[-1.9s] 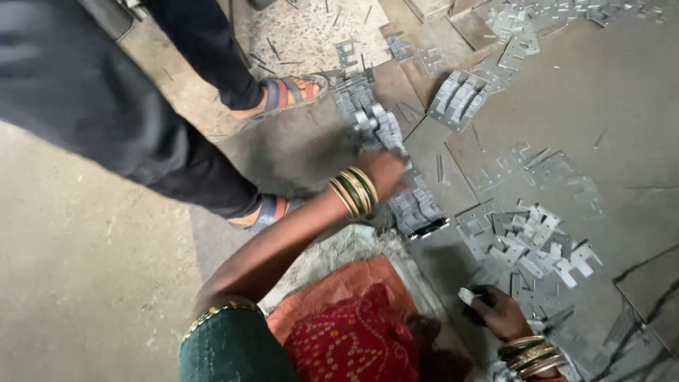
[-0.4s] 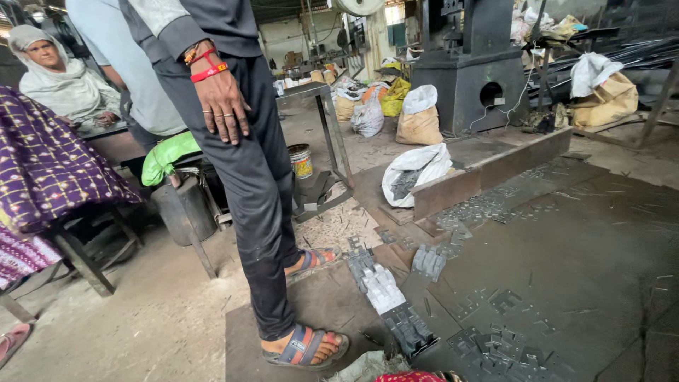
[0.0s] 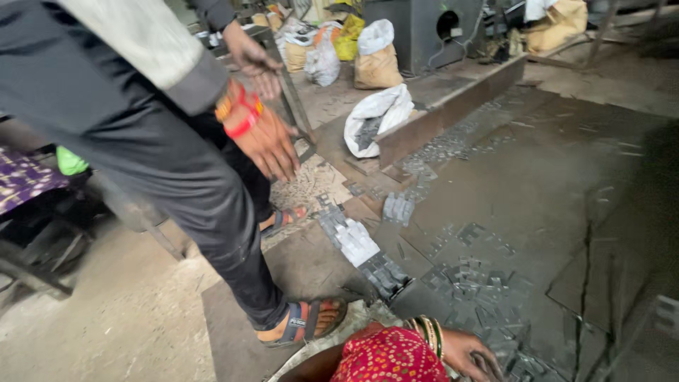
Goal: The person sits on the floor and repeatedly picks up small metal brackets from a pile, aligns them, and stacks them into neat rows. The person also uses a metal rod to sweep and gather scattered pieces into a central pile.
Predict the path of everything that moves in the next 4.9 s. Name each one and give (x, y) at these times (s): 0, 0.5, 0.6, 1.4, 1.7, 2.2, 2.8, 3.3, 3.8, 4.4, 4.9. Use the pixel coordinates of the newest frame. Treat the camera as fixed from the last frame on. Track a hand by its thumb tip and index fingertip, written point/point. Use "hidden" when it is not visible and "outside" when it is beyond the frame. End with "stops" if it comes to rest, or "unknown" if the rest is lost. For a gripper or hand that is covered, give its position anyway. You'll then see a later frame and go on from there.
shiny hooked metal rod: hidden (602, 325) (602, 332) (605, 352) (606, 352) (604, 344) (622, 353) (638, 350) (635, 347) (633, 334) (633, 334)
left hand: outside outside/(477, 374) outside/(478, 374) outside outside outside outside outside outside outside/(501, 381) outside/(504, 378)
right hand: (531, 369)/(540, 364) outside outside outside outside outside outside outside outside outside outside

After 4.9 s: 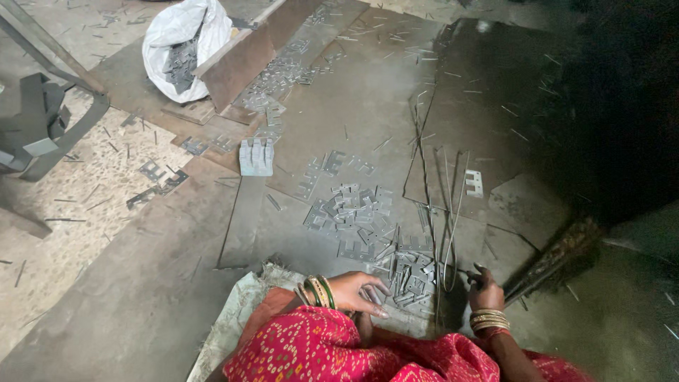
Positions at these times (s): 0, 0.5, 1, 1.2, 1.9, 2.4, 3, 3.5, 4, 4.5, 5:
long twisted metal rod: (429, 202) (429, 202) (429, 202) (429, 202) (429, 202) (429, 202) (430, 199) (431, 196) (392, 158) (327, 87) (336, 125)
shiny hooked metal rod: (456, 218) (456, 218) (477, 213) (481, 219) (484, 224) (504, 206) stops
left hand: (379, 316)/(388, 295) (380, 312)/(388, 295) (377, 305)/(390, 298) (383, 302)/(394, 300) (382, 305)/(386, 287) (369, 320)/(376, 303) (374, 313)/(382, 296) (360, 333)/(363, 312) (348, 317)/(348, 302) (332, 310)/(332, 303) (347, 305)/(349, 299)
right hand: (474, 278)/(477, 260) (473, 280)/(482, 272) (463, 274)/(478, 267) (464, 276)/(478, 268) (486, 285)/(488, 285) (465, 291)/(478, 287) (466, 298)/(462, 290) (484, 304)/(483, 281) (459, 250)/(453, 229) (351, 117)/(350, 113) (387, 170)/(381, 160)

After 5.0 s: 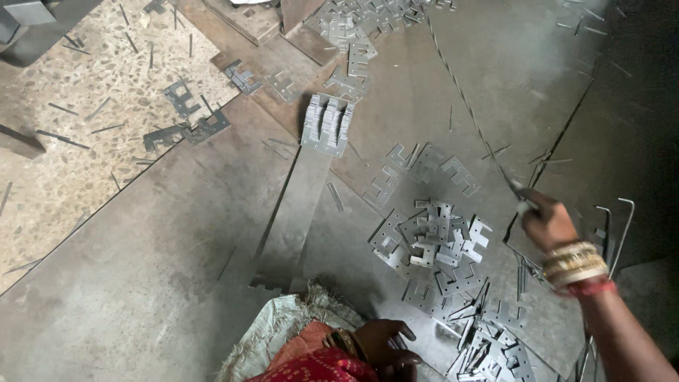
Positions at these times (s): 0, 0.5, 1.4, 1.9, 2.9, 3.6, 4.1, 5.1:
long twisted metal rod: (469, 111) (437, 78) (426, 128) (424, 123) (422, 152) (444, 170) (511, 247) (561, 189)
scattered E-shaped metal brackets: (369, 21) (369, 21) (369, 21) (373, 47) (398, 63) (424, 82) (431, 102) (418, 115)
left hand: (415, 361)/(409, 341) (412, 359)/(407, 337) (403, 361)/(397, 339) (396, 358)/(389, 337) (398, 364)/(395, 341) (404, 367)/(397, 342) (408, 372)/(400, 348) (408, 381)/(402, 355)
right hand: (523, 209)/(517, 190) (470, 148)/(464, 136) (461, 222)/(454, 203) (462, 213)/(458, 199) (474, 240)/(466, 221) (522, 276)/(512, 254) (524, 360)/(521, 339) (391, 356)/(390, 339)

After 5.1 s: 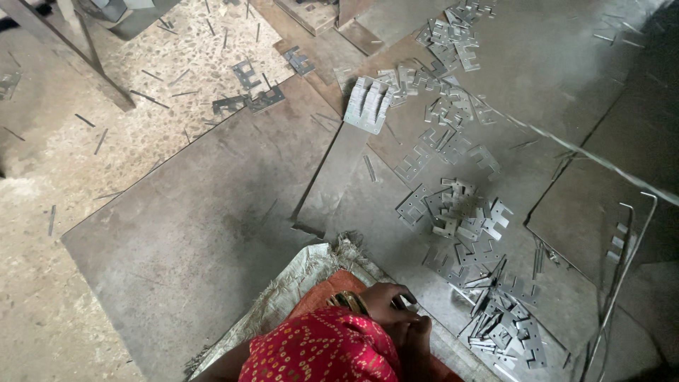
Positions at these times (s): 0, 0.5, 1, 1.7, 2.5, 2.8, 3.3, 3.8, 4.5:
long twisted metal rod: (578, 151) (561, 211) (606, 293) (557, 57) (548, 137) (533, 116) (554, 146) (532, 113) (535, 122)
scattered E-shaped metal brackets: (446, 69) (461, 76) (503, 96) (527, 51) stops
left hand: (415, 320)/(412, 303) (418, 320)/(414, 304) (425, 317)/(421, 303) (414, 294)/(413, 283) (420, 298)/(422, 287) (422, 303)/(422, 292) stops
right hand: (402, 312)/(403, 298) (403, 308)/(405, 296) (450, 332)/(454, 321) (569, 158)/(571, 150) (585, 236)/(582, 213) (542, 179)/(539, 164) (602, 298)/(597, 270) (554, 222)/(551, 204) (545, 239)/(545, 223)

